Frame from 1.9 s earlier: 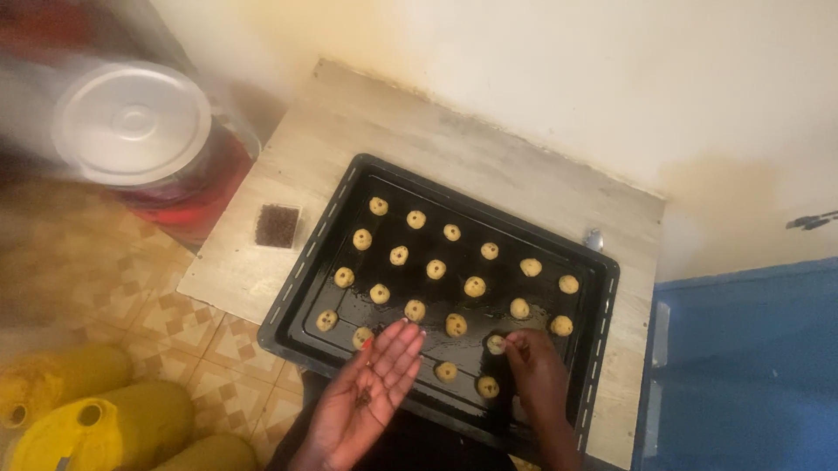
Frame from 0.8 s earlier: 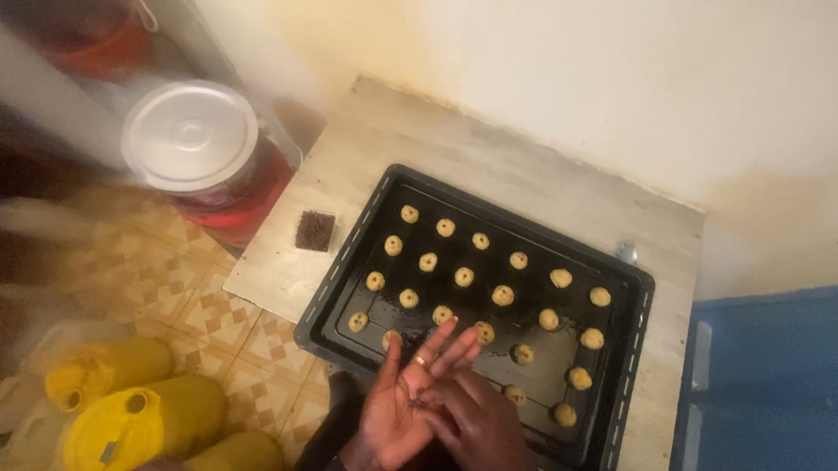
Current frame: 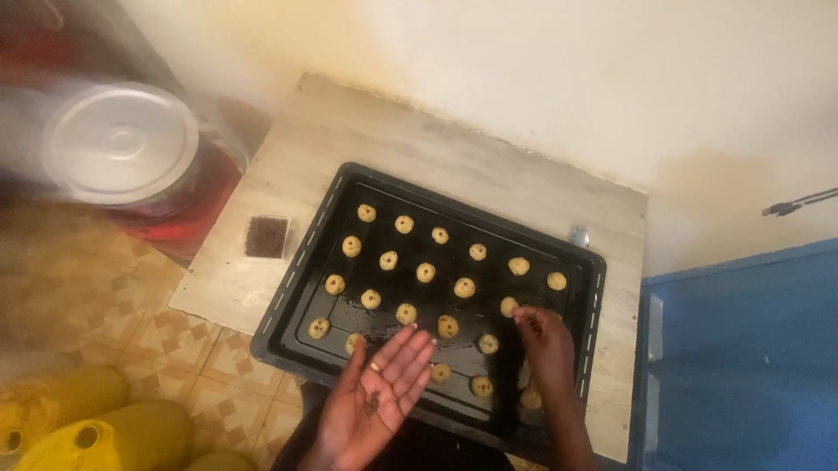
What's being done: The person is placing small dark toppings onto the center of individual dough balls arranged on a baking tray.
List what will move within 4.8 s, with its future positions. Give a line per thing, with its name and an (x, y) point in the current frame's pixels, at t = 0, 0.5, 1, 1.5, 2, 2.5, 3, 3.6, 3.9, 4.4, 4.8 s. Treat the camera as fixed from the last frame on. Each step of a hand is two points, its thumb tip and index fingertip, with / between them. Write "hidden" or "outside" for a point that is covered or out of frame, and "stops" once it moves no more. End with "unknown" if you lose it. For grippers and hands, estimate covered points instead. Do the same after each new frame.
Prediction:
handful of chocolate chips: (371, 403) (359, 406) (359, 409) (360, 405) (363, 403) (373, 406) (379, 407) (360, 408) (348, 410) (355, 415) (353, 416)
left hand: (357, 341)/(413, 328) (350, 346)/(400, 332) (351, 348)/(400, 333) (353, 346)/(399, 331) (357, 345)/(403, 330) (349, 344)/(411, 327) (351, 343)/(416, 330) (343, 343)/(401, 329) (331, 346)/(390, 330) (339, 350)/(396, 335) (338, 351)/(396, 335)
right hand: (519, 318)/(515, 313) (517, 309)/(516, 304) (515, 307)/(512, 306) (515, 303)/(520, 303) (513, 304)/(523, 307) (442, 365)/(429, 362) (394, 397)/(390, 393) (529, 267)/(526, 266) (527, 267)/(525, 268) (533, 267)/(535, 261) (528, 268)/(535, 264)

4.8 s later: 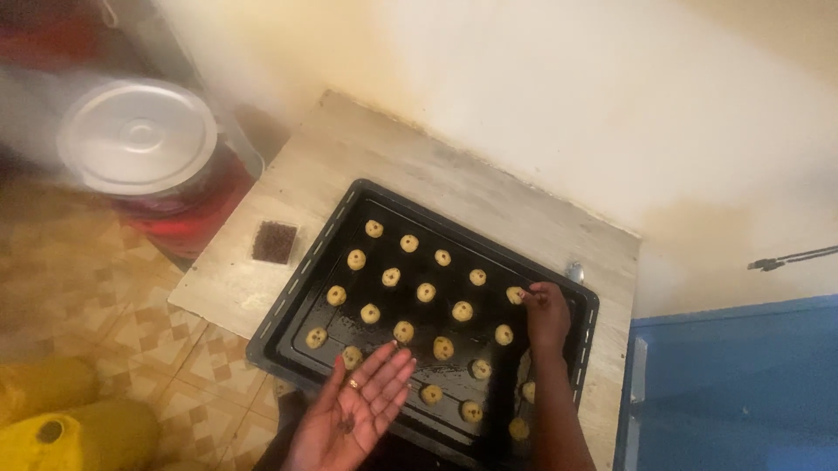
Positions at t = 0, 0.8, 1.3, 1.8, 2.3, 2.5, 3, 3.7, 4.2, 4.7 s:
handful of chocolate chips: (346, 423) (356, 419) (360, 423) (359, 420) (350, 424) (351, 424) (349, 422) (357, 415) (368, 418) (372, 426)
left hand: (337, 356)/(394, 346) (327, 351)/(399, 336) (339, 354)/(404, 343) (347, 350)/(408, 343) (338, 356)/(394, 345) (338, 356)/(395, 345) (336, 356)/(393, 345) (347, 348)/(402, 339) (343, 350)/(407, 339) (346, 354)/(416, 351)
right hand: (523, 294)/(530, 291) (377, 411)/(366, 402) (386, 405)/(385, 408) (559, 313)/(559, 312) (562, 311)/(557, 311) (566, 307)/(563, 314) (569, 313)/(558, 303) (548, 338)/(555, 309) (416, 416)/(408, 398) (381, 424)/(379, 420)

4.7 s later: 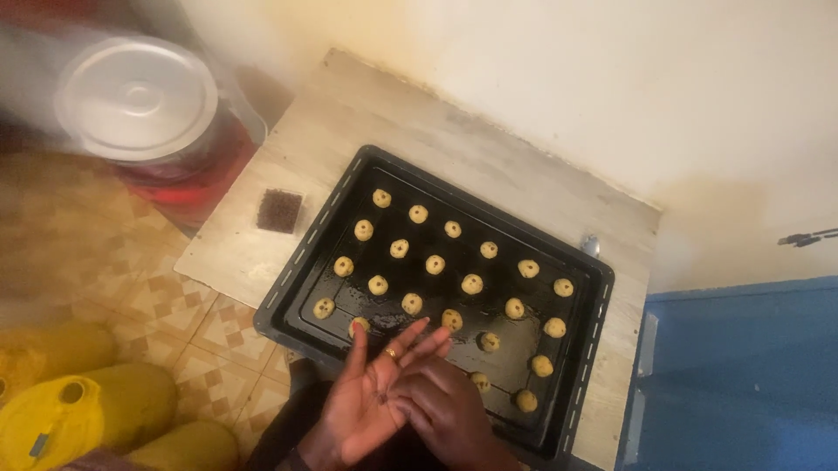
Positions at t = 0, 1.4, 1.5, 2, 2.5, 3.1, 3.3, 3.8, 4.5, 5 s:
left hand: (355, 324)/(427, 323) (398, 342)/(440, 327) (398, 344)/(440, 329) (388, 349)/(429, 331) (395, 345)/(436, 329) (374, 328)/(428, 321) (362, 320)/(427, 314) (357, 322)/(433, 315) (366, 320)/(436, 319) (377, 327)/(436, 324)
right hand: (392, 396)/(390, 391) (573, 327)/(571, 330) (569, 325)/(570, 327) (564, 323)/(563, 333) (568, 322)/(574, 327) (557, 318)/(564, 322) (493, 356)/(482, 355) (394, 398)/(397, 393) (561, 363)/(555, 359) (552, 366)/(552, 369)

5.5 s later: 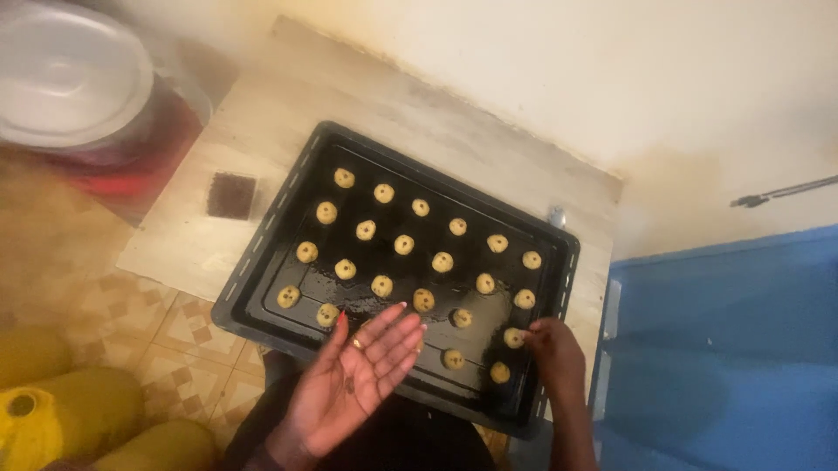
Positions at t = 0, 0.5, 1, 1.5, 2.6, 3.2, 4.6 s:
handful of chocolate chips: (350, 385) (349, 384) hidden hidden (354, 383) (273, 359) hidden
left hand: (341, 316)/(402, 308) (338, 313)/(402, 304) (335, 315)/(412, 315) (352, 314)/(415, 314) (364, 322)/(409, 311) (234, 292)/(287, 265) (140, 144)/(202, 144)
right hand: (527, 335)/(530, 335) (509, 333)/(519, 332) (365, 385)/(363, 380) (367, 379)/(367, 378) (509, 377)/(510, 383) (511, 381)/(509, 383) (511, 388)/(511, 387)

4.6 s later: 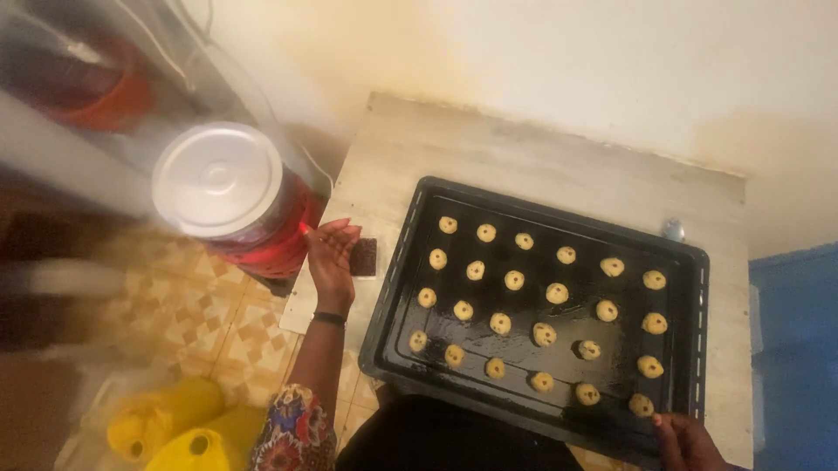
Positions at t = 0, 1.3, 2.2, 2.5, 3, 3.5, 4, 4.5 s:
small clear container of chocolate chips: (363, 258) (355, 256) (353, 251) (368, 249) (369, 258) (343, 272) stops
clear plastic lid: hidden hidden hidden hidden (282, 249) (331, 268) (342, 271) (339, 270)
left hand: (305, 233)/(344, 223) (299, 222)/(324, 198) (333, 261)/(306, 244) (329, 256)/(310, 240) (280, 253)/(285, 256) (341, 289)/(342, 262) (318, 262)/(326, 247) (324, 288)/(320, 283)
right hand: (658, 426)/(658, 425) (361, 283)/(365, 260) (364, 257)/(377, 232) (380, 256)/(392, 230) (377, 265)/(392, 240) (353, 281)/(362, 264) (363, 271)/(367, 258) (359, 257)/(360, 248)

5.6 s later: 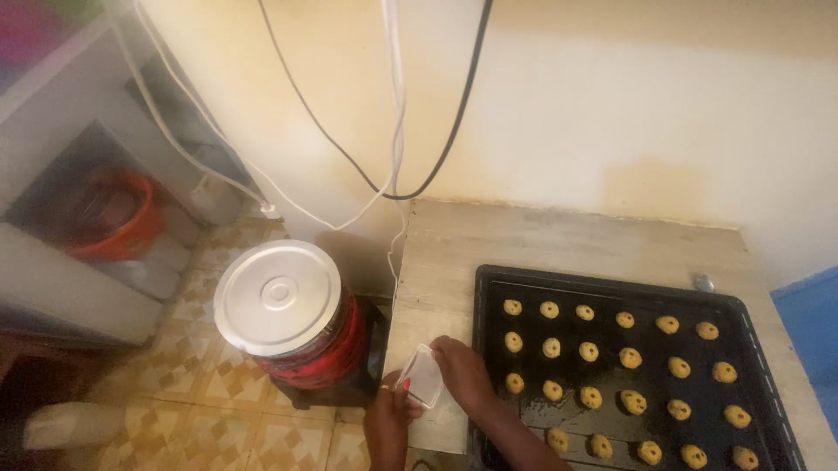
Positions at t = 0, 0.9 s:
left hand: (403, 385)/(409, 375) (435, 391)/(407, 353)

